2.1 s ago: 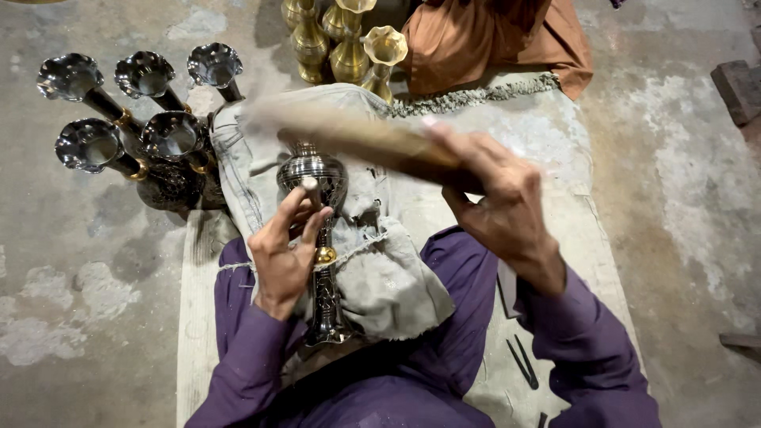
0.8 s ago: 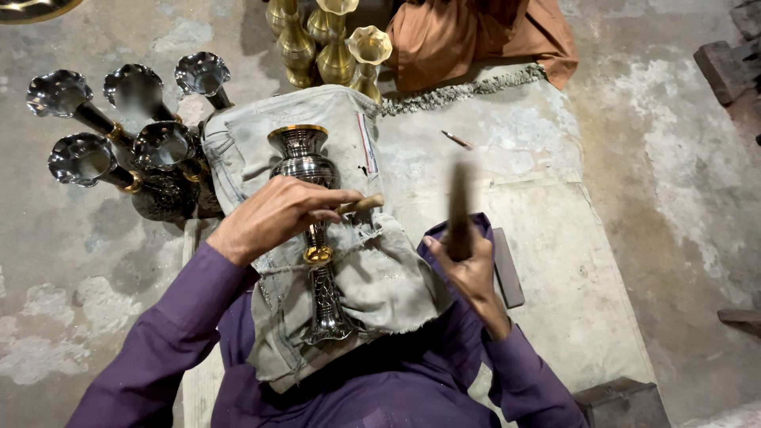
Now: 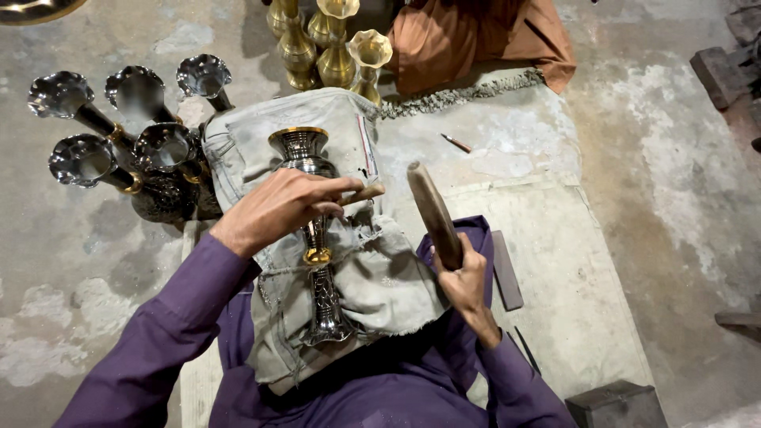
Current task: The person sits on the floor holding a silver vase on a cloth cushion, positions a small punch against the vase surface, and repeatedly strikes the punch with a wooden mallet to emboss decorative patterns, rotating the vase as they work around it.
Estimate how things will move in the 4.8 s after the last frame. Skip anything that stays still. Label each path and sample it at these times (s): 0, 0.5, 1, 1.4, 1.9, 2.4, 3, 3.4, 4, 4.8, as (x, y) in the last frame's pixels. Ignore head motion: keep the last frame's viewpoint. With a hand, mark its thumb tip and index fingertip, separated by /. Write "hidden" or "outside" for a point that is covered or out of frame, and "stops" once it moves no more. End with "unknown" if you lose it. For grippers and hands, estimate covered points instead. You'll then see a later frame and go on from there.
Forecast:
long wooden mallet stick: (436, 219) (433, 220) (458, 189) (443, 211) (423, 198) (413, 176) (394, 152) (420, 179) (451, 198) (446, 205)
small engraving punch: (360, 195) (361, 199) (356, 193) (358, 194) (353, 188) (310, 184) (320, 176) (345, 177) (344, 178) (365, 195)
left hand: (342, 214)/(359, 180) (341, 215)/(360, 185) (337, 211)/(352, 182) (337, 210)/(354, 183) (336, 207)/(350, 176) (314, 199)/(307, 174) (320, 200)/(315, 172) (329, 201)/(336, 168) (332, 197)/(343, 167) (336, 199)/(364, 183)
right hand: (434, 247)/(445, 239) (431, 246)/(444, 236) (436, 233)/(457, 210) (450, 237)/(453, 206) (457, 241)/(451, 207) (446, 199)/(423, 160) (438, 161)/(419, 127) (454, 214)/(436, 163) (397, 256)/(409, 249) (421, 233)/(432, 220)

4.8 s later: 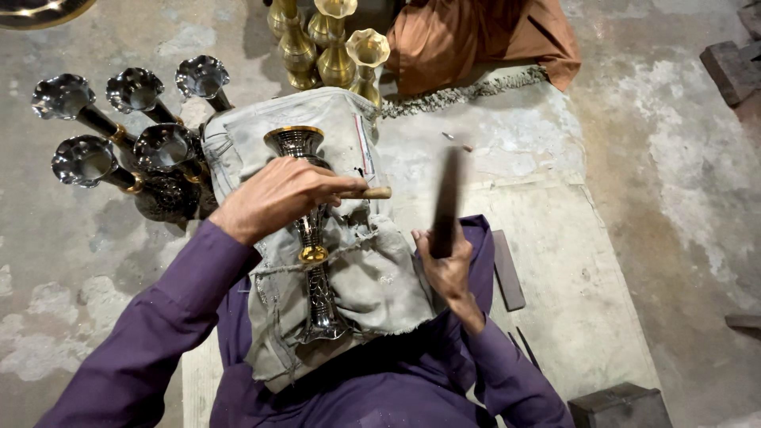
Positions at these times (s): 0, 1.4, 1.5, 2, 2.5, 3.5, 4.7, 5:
long wooden mallet stick: (447, 204) (378, 152) (376, 143) (346, 171) (359, 156) (383, 158) (385, 161) (377, 161)
small engraving punch: (364, 194) (316, 170) (307, 175) (311, 176) (315, 176) (339, 172) (348, 175) (342, 178)
left hand: (334, 198)/(362, 183) (318, 187)/(314, 160) (313, 188)/(303, 162) (310, 191)/(297, 169) (316, 190)/(306, 163) (328, 193)/(331, 164) (332, 198)/(340, 168) (328, 200)/(334, 171)
right hand: (422, 233)/(433, 219) (445, 196)/(436, 155) (438, 191)/(433, 145) (439, 168)/(398, 143) (446, 180)/(425, 147) (447, 201)/(437, 166) (433, 205)/(420, 178) (434, 198)/(425, 173)

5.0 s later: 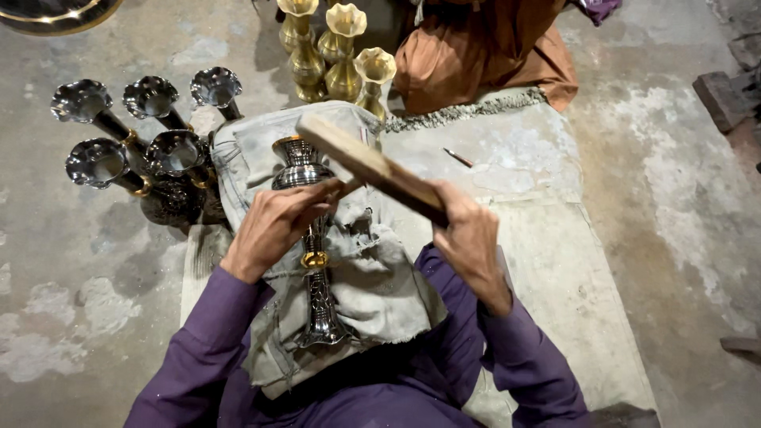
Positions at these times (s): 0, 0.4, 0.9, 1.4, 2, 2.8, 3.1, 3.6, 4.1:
long wooden mallet stick: (380, 172) (410, 149) (407, 124) (337, 153) (402, 165) (426, 184) (414, 209) (422, 188) (391, 167)
small engraving punch: (346, 188) (312, 173) (313, 173) (311, 178) (344, 180) (367, 192) (366, 199) (356, 184) (337, 178)
left hand: (331, 208)/(338, 181) (318, 192)/(319, 161) (316, 191)/(309, 157) (317, 193)/(308, 163) (333, 199)/(342, 171) (345, 203)/(367, 181) (344, 206)/(371, 184) (336, 198)/(355, 174) (331, 195)/(338, 164)
right hand: (435, 210)/(427, 186) (437, 214)/(440, 179) (415, 204)/(440, 166) (418, 170)/(405, 141) (422, 197)/(433, 171) (427, 233)/(443, 214) (427, 240)/(431, 225) (435, 230)/(443, 208) (456, 195)/(440, 160)

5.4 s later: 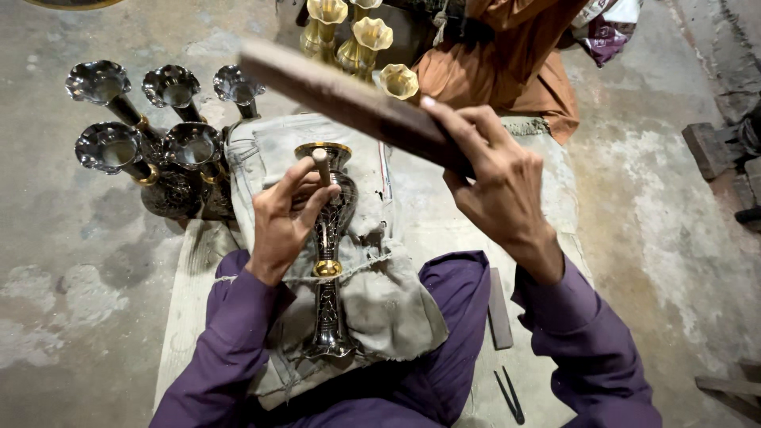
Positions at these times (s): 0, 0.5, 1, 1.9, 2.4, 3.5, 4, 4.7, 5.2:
long wooden mallet stick: (369, 109) (374, 134) (400, 142) (426, 208) (431, 194) (436, 82) (388, 132) (357, 147) (399, 93)
small engraving punch: (322, 168) (335, 167) (361, 174) (378, 197) (378, 193) (329, 171) (326, 173) (320, 185) (299, 150)
left hand: (332, 190)/(319, 155) (334, 188)/(331, 154) (347, 196)/(357, 164) (356, 206)/(383, 185) (359, 204)/(380, 180) (331, 193)/(324, 158) (332, 195)/(322, 159) (329, 202)/(317, 175) (323, 177)/(301, 147)
right hand: (451, 161)/(431, 99) (429, 144)/(409, 108) (452, 188)/(448, 147) (441, 248)/(445, 225) (452, 245)/(457, 211) (457, 179)/(481, 104) (456, 172)/(432, 116) (440, 151)/(414, 109) (449, 158)/(441, 87)

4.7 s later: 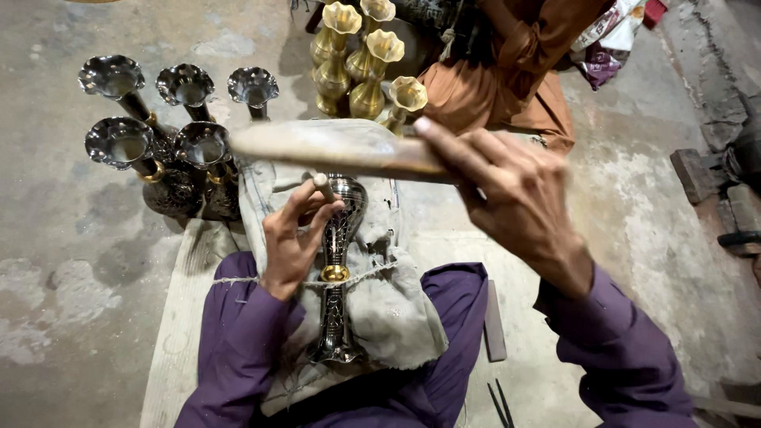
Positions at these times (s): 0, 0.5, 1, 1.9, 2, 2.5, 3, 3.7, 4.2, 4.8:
long wooden mallet stick: (369, 155) (412, 104) (355, 123) (392, 136) (391, 120) (427, 142) (417, 207) (431, 201) (458, 174) (454, 91)
small engraving punch: (326, 190) (308, 154) (318, 164) (346, 157) (348, 158) (363, 168) (372, 173) (384, 193) (377, 178) (353, 163)
left hand: (334, 207)/(324, 179) (329, 182)/(309, 152) (336, 184)/(315, 151) (346, 184)/(343, 147) (346, 186)/(346, 149) (348, 192)/(361, 156) (354, 195)/(377, 161) (363, 206)/(386, 183) (362, 198)/(378, 166) (348, 188)/(349, 151)
right hand: (450, 163)/(428, 121) (458, 170)/(455, 101) (439, 149)/(410, 91) (462, 170)/(433, 120) (465, 159)/(449, 110) (458, 197)/(466, 146) (433, 246)/(436, 202) (454, 245)/(468, 211) (479, 228)/(490, 185) (475, 157)/(482, 96)

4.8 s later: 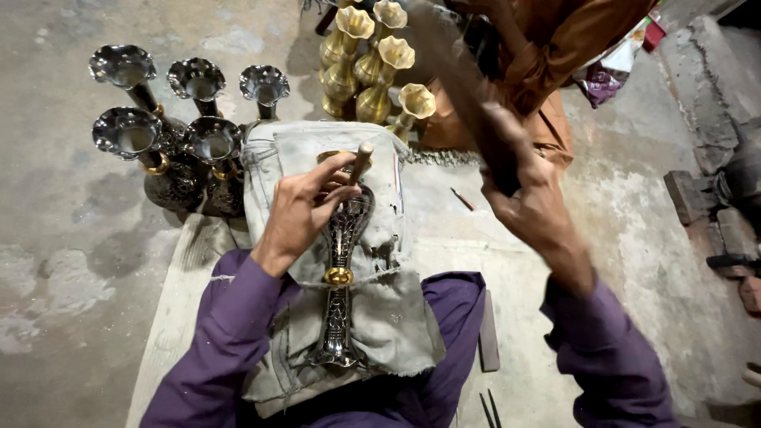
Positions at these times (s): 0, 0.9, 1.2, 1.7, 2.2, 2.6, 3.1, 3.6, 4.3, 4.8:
long wooden mallet stick: (466, 101) (434, 128) (422, 105) (440, 136) (443, 160) (452, 161) (487, 132) (470, 148) (410, 108) (369, 95)
small engraving punch: (359, 165) (351, 163) (349, 162) (342, 180) (346, 185) (344, 157) (377, 173) (359, 164) (320, 165) (305, 176)
left hand: (353, 190)/(356, 154) (353, 187)/(348, 155) (355, 186)/(345, 154) (353, 191)/(343, 162) (356, 194)/(347, 164) (354, 182)/(348, 141) (361, 195)/(378, 158) (351, 188)/(358, 151) (338, 177)/(320, 151) (329, 179)/(305, 160)
right hand: (482, 167)/(494, 107) (484, 141)/(435, 97) (463, 130)/(433, 69) (470, 128)/(429, 104) (492, 162)/(444, 128) (489, 201)/(480, 149) (511, 189)/(520, 135) (502, 162)/(481, 118) (424, 128)/(379, 79) (403, 113)/(342, 60)

